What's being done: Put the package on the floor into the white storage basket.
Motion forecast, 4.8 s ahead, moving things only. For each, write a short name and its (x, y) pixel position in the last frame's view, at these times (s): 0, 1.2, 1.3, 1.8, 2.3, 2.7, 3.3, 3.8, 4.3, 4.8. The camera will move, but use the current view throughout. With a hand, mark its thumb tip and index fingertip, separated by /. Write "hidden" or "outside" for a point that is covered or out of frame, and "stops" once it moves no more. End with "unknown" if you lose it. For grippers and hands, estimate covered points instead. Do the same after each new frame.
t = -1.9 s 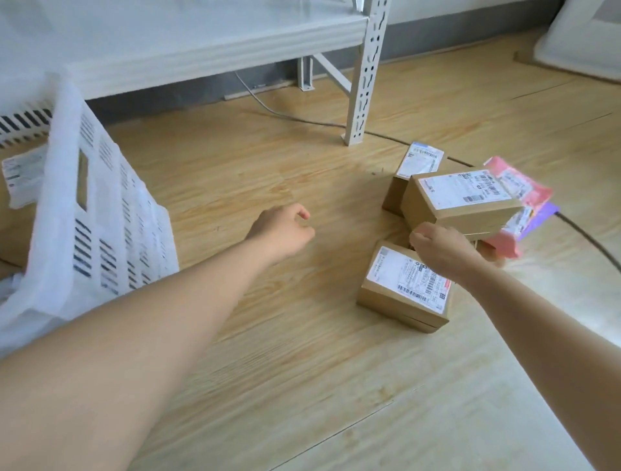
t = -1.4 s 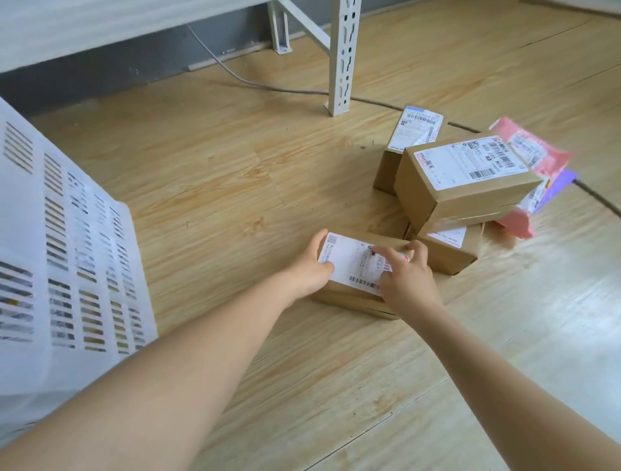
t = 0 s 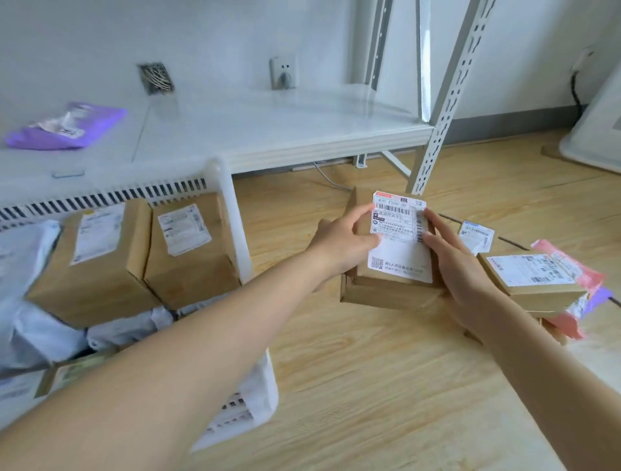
cardboard box with red-logo shipping label: (393, 250) (194, 342) (197, 342) (199, 337) stops
large cardboard box with white label: (532, 282) (532, 282) (532, 282) (532, 282) (532, 282) (532, 282) (521, 284) (516, 253) (400, 212) (107, 235)
left hand: (376, 233)/(373, 200) (172, 358)/(185, 307) (173, 360)/(190, 312) (212, 199)/(208, 190) (405, 225)/(403, 218) (485, 248)/(479, 232) (519, 268)/(515, 244) (527, 234)/(520, 206) (406, 188)/(398, 154) (99, 185)/(106, 162)
right hand: (419, 232)/(416, 205) (208, 327)/(208, 317) (209, 327)/(208, 320) (275, 191)/(272, 196) (495, 239)/(475, 239) (567, 269)/(555, 245) (546, 280)/(563, 260) (543, 252)/(552, 221) (426, 196)/(426, 155) (144, 206)/(143, 168)

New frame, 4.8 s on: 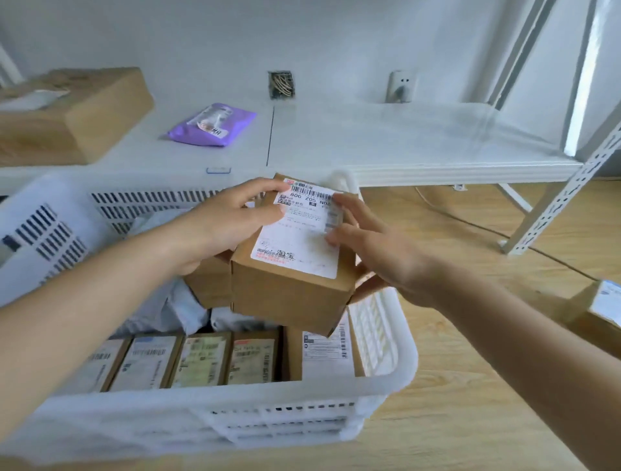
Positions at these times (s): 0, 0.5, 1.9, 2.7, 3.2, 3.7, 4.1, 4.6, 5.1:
large cardboard box with white label: (296, 253) (234, 336) (260, 343) stops
small cardboard box with white label: outside outside outside outside outside outside outside (575, 279) (396, 229)
left hand: (289, 203)/(303, 185) (225, 316)/(236, 297) (406, 230)/(401, 218) (599, 316)/(588, 303) (619, 366)/(620, 349) outside outside (559, 258)/(570, 232) (378, 210)/(389, 182)
right hand: (327, 230)/(323, 191) (253, 332)/(244, 296) (490, 255)/(482, 244) outside outside outside outside outside/(615, 242) (439, 220)/(429, 179)

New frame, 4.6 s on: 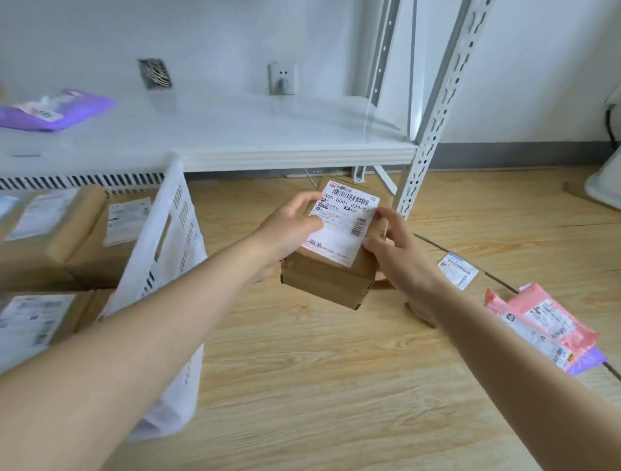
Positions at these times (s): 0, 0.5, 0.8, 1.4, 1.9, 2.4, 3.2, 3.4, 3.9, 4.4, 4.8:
small cardboard box with white label: (335, 241) (137, 192) outside outside outside outside stops
narrow cardboard box with blue-marked label: (451, 279) (451, 279) (451, 279) (451, 279) (451, 279) (451, 279) (451, 279) (451, 279) (451, 279) (451, 281) (433, 294)
left hand: (320, 221)/(331, 195) (76, 169)/(76, 136) outside outside outside outside (171, 198)/(178, 199) (261, 214)/(267, 211) (396, 245)/(399, 236) (435, 269)/(439, 245) (426, 290)/(427, 271)
right hand: (365, 238)/(367, 203) (146, 178)/(143, 137) outside outside outside outside/(4, 306) (264, 232)/(268, 227) (358, 262)/(353, 253) (482, 291)/(469, 274) (466, 291)/(464, 267) (452, 295)/(453, 275)

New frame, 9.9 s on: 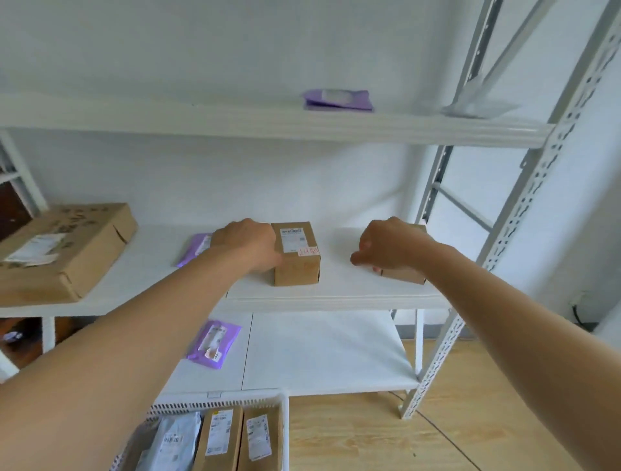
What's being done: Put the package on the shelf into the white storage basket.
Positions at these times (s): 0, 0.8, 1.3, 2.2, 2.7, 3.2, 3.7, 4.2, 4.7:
pink mailer bag with large white label: hidden hidden outside outside outside outside outside outside (551, 461)
left hand: (280, 251)/(268, 251) (278, 219)/(261, 219) (370, 292)/(350, 299) (537, 382)/(524, 370) (505, 436)/(499, 423) outside/(468, 467) outside outside/(464, 469) (512, 445)/(500, 413)
right hand: (350, 255)/(362, 264) (388, 231)/(399, 234) (503, 344)/(504, 344) outside (596, 469)/(575, 460) outside outside outside outside/(564, 456)

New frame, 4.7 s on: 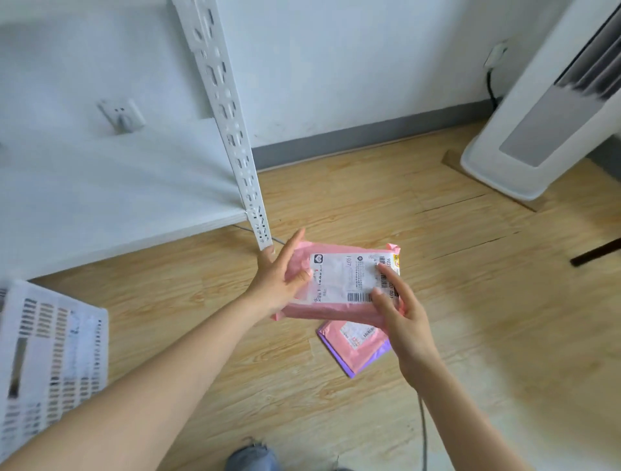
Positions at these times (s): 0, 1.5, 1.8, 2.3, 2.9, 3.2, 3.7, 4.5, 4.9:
pink mailer bag with large white label: (340, 282) hidden hidden hidden hidden hidden hidden outside outside

